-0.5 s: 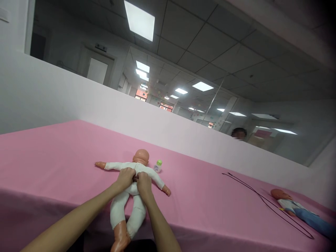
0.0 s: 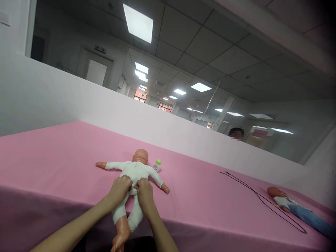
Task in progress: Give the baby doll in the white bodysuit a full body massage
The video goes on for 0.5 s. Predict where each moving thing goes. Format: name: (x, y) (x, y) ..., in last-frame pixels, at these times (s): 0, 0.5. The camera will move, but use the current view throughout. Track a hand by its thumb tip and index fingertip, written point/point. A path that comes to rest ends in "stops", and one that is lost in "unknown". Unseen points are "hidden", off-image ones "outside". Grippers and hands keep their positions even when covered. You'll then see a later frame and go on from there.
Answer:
right hand: (139, 187)/(136, 191) (150, 175)/(147, 178)

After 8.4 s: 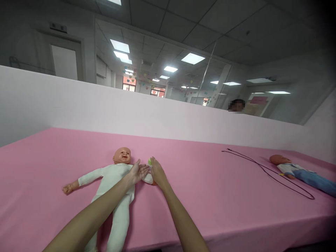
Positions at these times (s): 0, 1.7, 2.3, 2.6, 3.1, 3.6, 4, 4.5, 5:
baby doll in white bodysuit: (116, 188) (116, 188) (124, 189) stops
right hand: (150, 167)/(149, 158) (102, 177)/(110, 160) (128, 148)/(126, 151) (125, 150)/(126, 150) (123, 149)/(123, 151) (124, 149)/(123, 151) (126, 149)/(125, 151) (124, 160)/(128, 151) (123, 161)/(128, 152)

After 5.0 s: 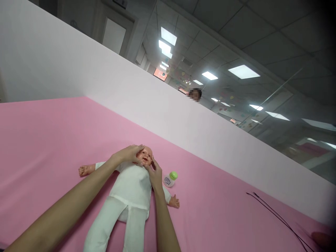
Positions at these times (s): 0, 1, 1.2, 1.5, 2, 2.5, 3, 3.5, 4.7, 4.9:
baby doll in white bodysuit: (132, 190) (131, 193) (131, 193) (131, 194) (129, 198) (130, 200) (131, 195) (130, 197) stops
right hand: (146, 164)/(152, 154) (149, 166)/(152, 161) (150, 174)/(149, 173) (159, 189)/(160, 191) unknown

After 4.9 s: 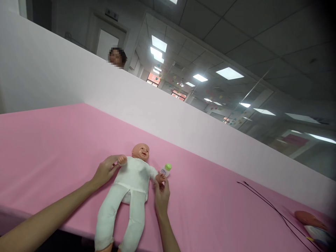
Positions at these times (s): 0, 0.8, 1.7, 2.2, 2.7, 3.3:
left hand: (120, 163)/(123, 159) (117, 158)/(116, 154) (105, 154)/(99, 152) (158, 162)/(158, 163) (160, 159)/(165, 164) (149, 161)/(160, 166)
right hand: (157, 181)/(158, 174) (162, 178)/(164, 174) (173, 183)/(174, 187) (174, 177)/(173, 170) (168, 173)/(170, 165) (150, 173)/(156, 161)

